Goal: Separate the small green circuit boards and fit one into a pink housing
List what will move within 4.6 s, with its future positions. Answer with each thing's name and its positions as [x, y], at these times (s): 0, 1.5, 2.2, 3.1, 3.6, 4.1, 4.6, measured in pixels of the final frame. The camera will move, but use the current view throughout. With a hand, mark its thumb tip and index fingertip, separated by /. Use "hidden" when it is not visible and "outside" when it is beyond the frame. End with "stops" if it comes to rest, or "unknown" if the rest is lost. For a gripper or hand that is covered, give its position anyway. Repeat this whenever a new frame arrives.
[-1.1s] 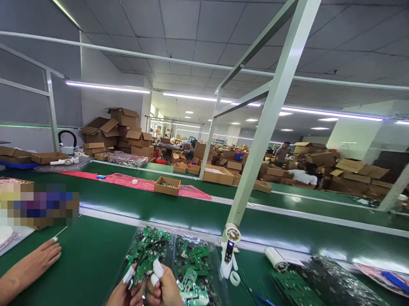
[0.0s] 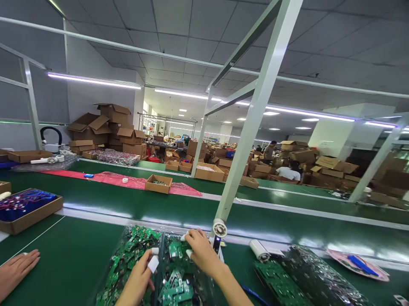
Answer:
small green circuit board piece: [174, 253] [132, 284] hidden hidden hidden hidden hidden
small green circuit board piece: hidden hidden [177, 271] [172, 289] [150, 293] [140, 284] [139, 287]
right hand: [197, 252]/[184, 243] [143, 261]/[147, 275] [200, 270]/[190, 259] [173, 289]/[175, 292] [156, 287]/[156, 295] [147, 274]/[152, 281] [146, 272]/[147, 279]

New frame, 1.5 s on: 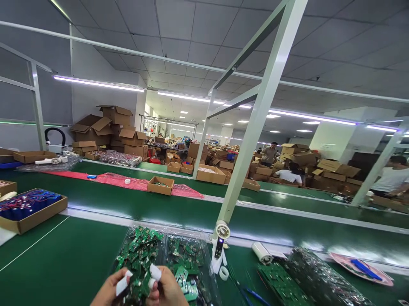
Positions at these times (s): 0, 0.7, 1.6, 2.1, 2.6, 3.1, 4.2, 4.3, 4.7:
small green circuit board piece: hidden [181, 272] [178, 289] [156, 292] [147, 284] [146, 286] hidden hidden hidden
right hand: [149, 261]/[153, 276] [204, 272]/[194, 261] [180, 289]/[180, 293] [162, 287]/[162, 295] [153, 274]/[158, 282] [153, 271]/[153, 279] [207, 287]/[208, 292] [204, 284]/[207, 289] [195, 279]/[203, 294]

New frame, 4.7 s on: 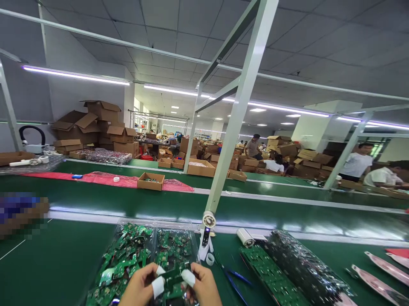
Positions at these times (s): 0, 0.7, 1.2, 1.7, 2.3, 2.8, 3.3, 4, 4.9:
small green circuit board piece: [173, 281] [126, 249] [123, 240] [129, 241] [131, 236] hidden hidden hidden hidden
small green circuit board piece: hidden hidden hidden hidden hidden [164, 265] [165, 255] [163, 269] [136, 236]
left hand: [168, 282]/[164, 283] [121, 249]/[119, 250] [113, 241]/[117, 237] [121, 239]/[123, 239] [124, 224]/[123, 229] [147, 294]/[159, 266] [151, 251]/[154, 253] [150, 268]/[150, 267] [127, 242]/[129, 243]
right hand: [179, 268]/[187, 280] [133, 240]/[138, 246] [131, 233]/[137, 236] [138, 237]/[142, 246] [150, 224]/[150, 233] [181, 263]/[165, 254] [181, 241]/[176, 240] [168, 267]/[173, 279] [149, 232]/[154, 243]

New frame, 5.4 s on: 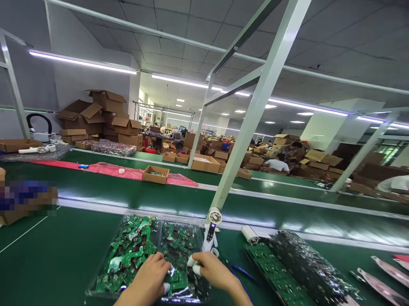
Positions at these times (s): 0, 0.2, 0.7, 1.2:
small green circuit board piece: [178, 277] [183, 279] [178, 266] [149, 264]
left hand: [158, 287]/[169, 274] [163, 285]/[173, 279] [171, 269]/[163, 273] [145, 256]/[141, 270]
right hand: [199, 271]/[191, 273] [203, 281]/[202, 289] [186, 262]/[191, 273] [158, 254]/[160, 266]

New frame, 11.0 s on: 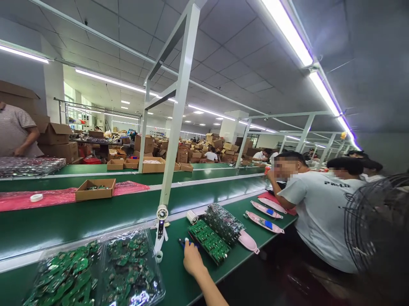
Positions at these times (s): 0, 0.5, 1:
blue-handled cutting pliers: [185, 247] [218, 263] [211, 233]
right hand: [191, 259]/[187, 241] [217, 259]/[209, 267] [208, 229]/[209, 232]

